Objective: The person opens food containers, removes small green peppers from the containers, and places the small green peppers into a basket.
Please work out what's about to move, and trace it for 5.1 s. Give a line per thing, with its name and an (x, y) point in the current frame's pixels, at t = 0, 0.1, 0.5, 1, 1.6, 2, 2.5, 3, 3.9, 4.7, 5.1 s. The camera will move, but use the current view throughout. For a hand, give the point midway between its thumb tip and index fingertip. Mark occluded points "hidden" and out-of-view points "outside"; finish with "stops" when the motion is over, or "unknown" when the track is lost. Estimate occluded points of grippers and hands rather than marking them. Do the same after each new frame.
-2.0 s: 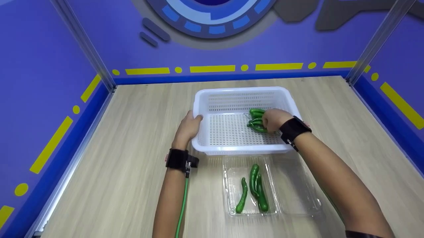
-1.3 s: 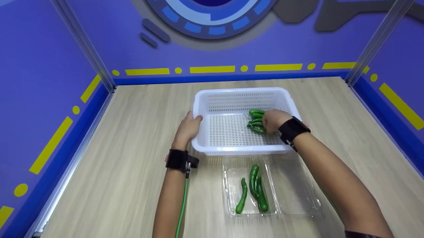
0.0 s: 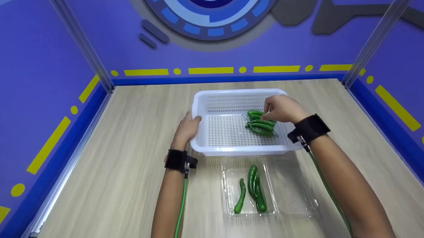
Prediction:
right hand: (267, 120) (266, 118) (264, 121) (259, 140) (252, 158) (246, 176) (243, 185) (245, 191) (248, 195) stops

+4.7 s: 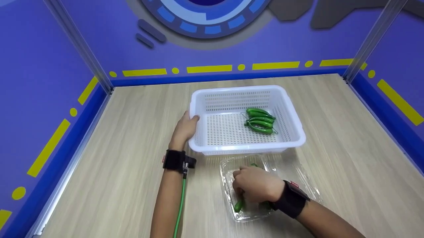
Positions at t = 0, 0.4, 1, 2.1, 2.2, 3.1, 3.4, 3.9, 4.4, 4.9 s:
small slender green pepper: (241, 199) (241, 199) (241, 198) (249, 185) (250, 183) (250, 165) (249, 157) (252, 146) (256, 135) (260, 124)
right hand: (248, 196) (247, 197) (249, 195) (254, 186) (254, 184) (252, 167) (252, 160) (256, 149) (260, 138) (265, 127)

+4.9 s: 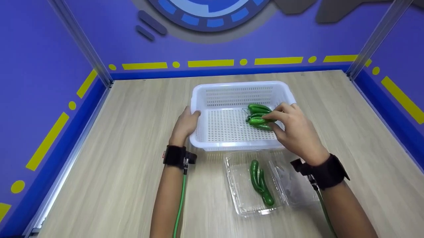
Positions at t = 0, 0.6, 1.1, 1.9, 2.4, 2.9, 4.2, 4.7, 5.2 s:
small slender green pepper: (262, 120) (263, 116) (260, 114) (259, 112) (258, 117) (257, 119) (258, 121) stops
right hand: (268, 124) (267, 119) (265, 117) (265, 115) (266, 119) (268, 120) (268, 127) (266, 121) (265, 118)

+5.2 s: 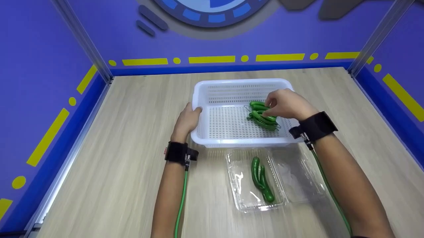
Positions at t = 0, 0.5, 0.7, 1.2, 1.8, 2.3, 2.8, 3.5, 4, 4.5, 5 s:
right hand: (267, 115) (269, 117) (268, 122) (262, 143) (258, 173) (259, 173) (260, 168) (259, 168) (262, 172) (258, 173) (254, 173)

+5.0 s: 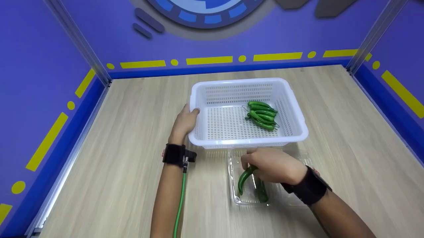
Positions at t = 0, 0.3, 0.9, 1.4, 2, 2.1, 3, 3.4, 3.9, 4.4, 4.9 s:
long curved green pepper: (245, 175) (247, 169) (256, 145) (267, 124) (275, 108) (275, 108) (265, 102) (261, 103) (259, 106) (260, 109) (260, 119)
right hand: (253, 173) (255, 168) (265, 149) (276, 128) (283, 113) (283, 113) (273, 107) (269, 107) (269, 110) (270, 113) (272, 121)

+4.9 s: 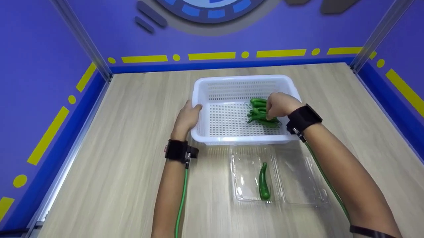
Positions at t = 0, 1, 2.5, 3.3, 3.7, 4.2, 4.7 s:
right hand: (274, 118) (279, 124) (278, 121) (278, 118) (277, 127) (267, 150) (267, 171)

